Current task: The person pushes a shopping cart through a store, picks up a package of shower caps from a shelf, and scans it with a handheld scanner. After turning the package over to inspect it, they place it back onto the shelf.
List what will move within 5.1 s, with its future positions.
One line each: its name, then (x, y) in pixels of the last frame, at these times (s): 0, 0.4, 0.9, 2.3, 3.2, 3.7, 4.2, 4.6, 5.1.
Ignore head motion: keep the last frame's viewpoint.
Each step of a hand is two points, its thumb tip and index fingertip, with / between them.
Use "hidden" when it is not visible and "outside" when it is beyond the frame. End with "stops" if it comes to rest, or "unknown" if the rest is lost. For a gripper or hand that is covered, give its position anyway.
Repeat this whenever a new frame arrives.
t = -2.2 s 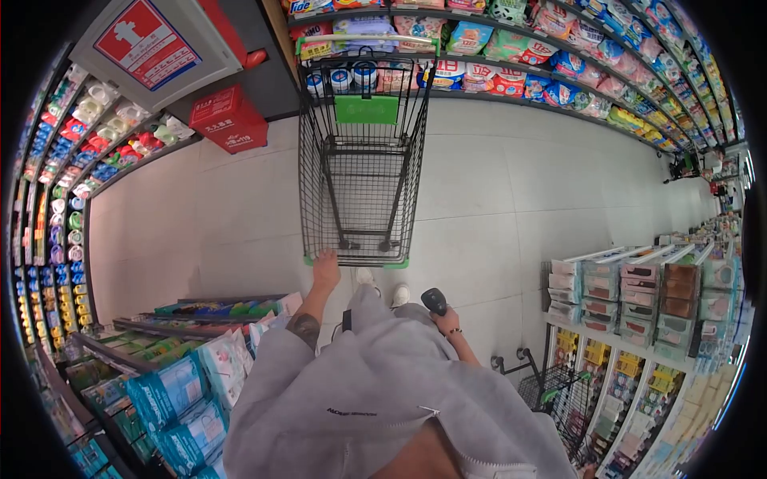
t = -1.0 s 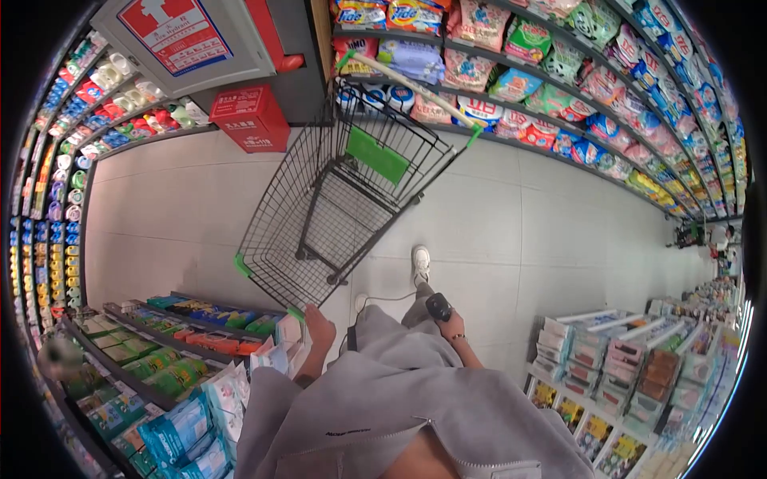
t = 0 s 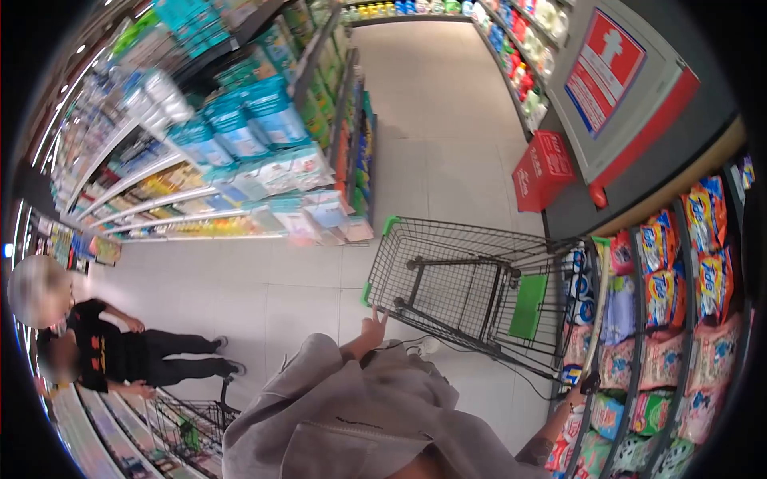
black wire shopping cart with green trim: (470, 293) (441, 305) (391, 315) (307, 314) (284, 329) (278, 301) (272, 288) (264, 285) (264, 286)
black handheld barcode scanner: (588, 384) (581, 383) (546, 361) (484, 312) (397, 255) (363, 244) (334, 231) (330, 225) (329, 223)
left hand: (377, 333)/(385, 311) (361, 362)/(361, 339) (331, 360)/(326, 346) (360, 392)/(364, 409) (353, 404)/(359, 414) (339, 389)/(343, 397) (321, 372)/(328, 382) (317, 368)/(323, 380) (314, 367)/(320, 377)
right hand: (583, 376)/(582, 380) (574, 371)/(579, 376) (537, 372)/(546, 370) (483, 326)/(487, 319) (399, 265)/(406, 255) (369, 254)/(373, 243) (340, 239)/(344, 227) (332, 233)/(340, 223) (329, 233)/(339, 223)

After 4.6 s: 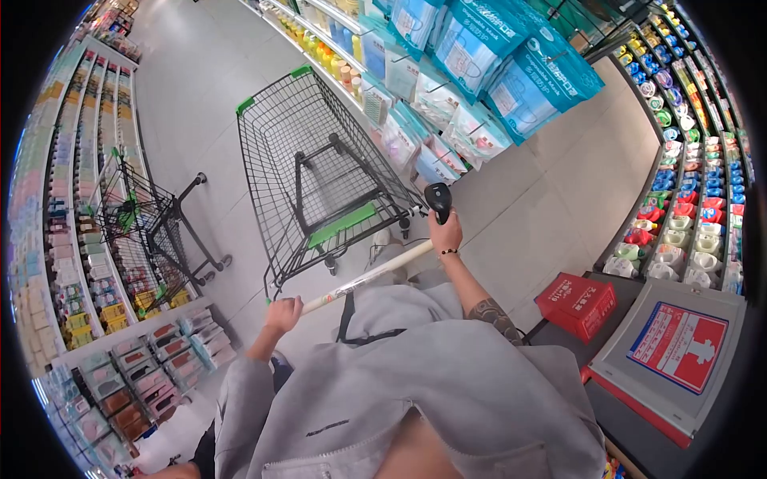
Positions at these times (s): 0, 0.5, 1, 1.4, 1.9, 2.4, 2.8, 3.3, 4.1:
black wire shopping cart with green trim: (320, 182) (321, 182) (324, 180) (322, 178) (321, 171) (314, 163) (319, 163) (345, 161) (500, 109)
black handheld barcode scanner: (437, 200) (438, 197) (437, 196) (438, 195) (438, 191) (438, 187) (437, 186) (490, 194) (629, 85)
left hand: (299, 302)/(294, 312) (297, 297)/(294, 307) (298, 296)/(293, 306) (298, 295)/(294, 305) (299, 291)/(295, 302) (298, 290)/(294, 301) (302, 292)/(294, 292) (591, 167)/(586, 135) (613, 93)/(594, 52)
right hand: (432, 211)/(446, 208) (430, 208)/(446, 206) (431, 207)/(445, 206) (431, 205)/(446, 205) (432, 200)/(446, 201) (430, 197)/(447, 198) (429, 197)/(444, 197) (489, 205)/(490, 200) (618, 90)/(615, 70)

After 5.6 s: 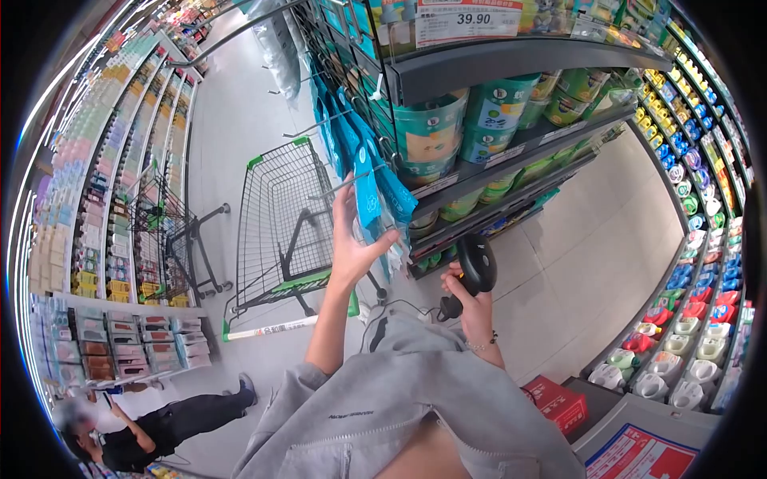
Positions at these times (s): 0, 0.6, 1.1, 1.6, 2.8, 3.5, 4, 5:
black handheld barcode scanner: (476, 263) (461, 261) (461, 260) (458, 262) (483, 275) (465, 269) (455, 274) (437, 279)
teal pack of protective masks: (369, 198) (346, 208) (318, 221) (296, 237) (349, 246) (271, 231) (307, 215) (313, 214)
left hand: (399, 234)/(350, 179) (366, 245)/(333, 196) (333, 252)/(304, 208) (308, 262)/(283, 232) (359, 278)/(353, 248) (280, 252)/(275, 246) (293, 249)/(278, 212) (299, 251)/(288, 213)
right hand: (451, 280)/(454, 265) (439, 278)/(442, 265) (439, 277)/(442, 263) (436, 281)/(439, 267) (440, 299)/(455, 271) (443, 287)/(443, 265) (436, 292)/(434, 272) (424, 297)/(419, 287)

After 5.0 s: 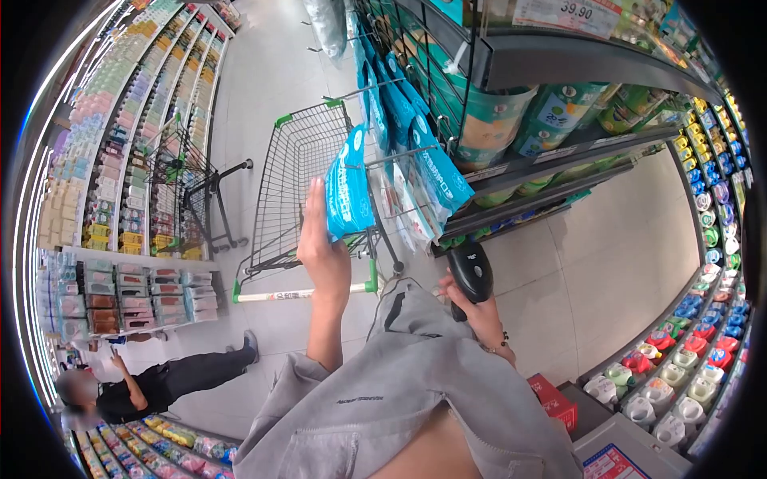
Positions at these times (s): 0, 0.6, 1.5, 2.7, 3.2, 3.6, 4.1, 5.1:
black handheld barcode scanner: (470, 272) (473, 271) (472, 270) (485, 273) (487, 273) (481, 276) (465, 279) (413, 281)
teal pack of protective masks: (349, 188) (407, 200) (429, 180) stops
white and light blue shower cap package: hidden hidden hidden hidden (420, 233) (419, 225) (407, 223) (385, 227)
left hand: (328, 226)/(321, 184) (421, 233)/(389, 195) (454, 221)/(423, 177) (406, 229)/(371, 201) (421, 246)/(392, 205) (432, 246)/(402, 196) (425, 251)/(389, 199) (397, 256)/(373, 199)
right hand: (453, 289)/(449, 277) (455, 291)/(454, 274) (455, 289)/(454, 274) (469, 287)/(467, 276) (471, 286)/(469, 276) (465, 287)/(464, 278) (448, 289)/(447, 282) (394, 289)/(397, 283)

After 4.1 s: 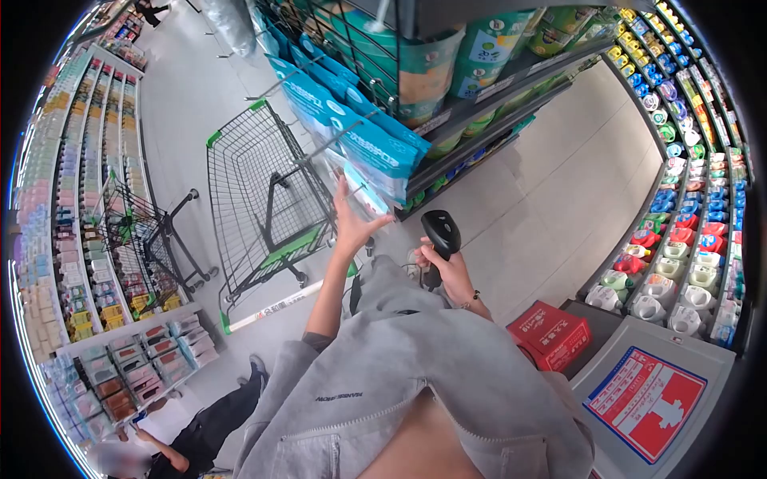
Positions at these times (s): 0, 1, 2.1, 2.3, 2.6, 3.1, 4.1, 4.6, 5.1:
black handheld barcode scanner: (440, 234) (390, 251) (380, 262) (369, 309) (336, 319) (389, 271) (390, 269) (381, 266) (382, 264)
white and light blue shower cap package: (366, 198) (346, 208) (274, 261) (277, 265) (273, 269) (343, 262) (315, 261) (291, 246) (263, 239)
left hand: (392, 219)/(341, 179) (367, 233)/(324, 185) (221, 252)/(253, 223) (223, 262)/(249, 234) (229, 271)/(253, 246) (303, 281)/(298, 242) (301, 285)/(301, 263) (279, 248)/(284, 238) (257, 263)/(265, 239)
right hand: (427, 249)/(423, 241) (374, 266)/(375, 259) (353, 277)/(358, 262) (352, 299)/(350, 278) (327, 312)/(330, 290) (349, 304)/(357, 267) (351, 291)/(363, 277) (357, 283)/(360, 271) (360, 278)/(362, 273)

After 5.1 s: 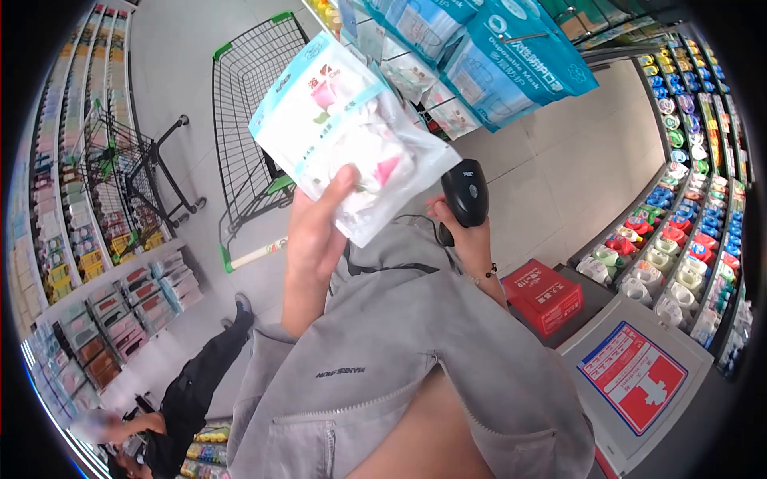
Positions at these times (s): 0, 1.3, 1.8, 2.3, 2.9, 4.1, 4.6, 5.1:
black handheld barcode scanner: (465, 193) (452, 189) (454, 188) (451, 184) (447, 183) (449, 186) (458, 189) (467, 192)
white and light blue shower cap package: (348, 138) (339, 170) (247, 191) (251, 185) (258, 161) (335, 151) (366, 139) (396, 137)
left hand: (342, 168)/(343, 140) (283, 179)/(325, 148) (294, 186)/(287, 189) (287, 203)/(280, 227) (300, 216)/(283, 244) (319, 168)/(335, 147) (343, 150)/(339, 127) (370, 140)/(369, 124)
right hand: (439, 206)/(437, 200) (432, 205)/(431, 199) (430, 201)/(430, 194) (427, 198)/(427, 192) (424, 196)/(423, 193) (427, 203)/(429, 198) (438, 205)/(437, 201) (447, 203)/(444, 200)

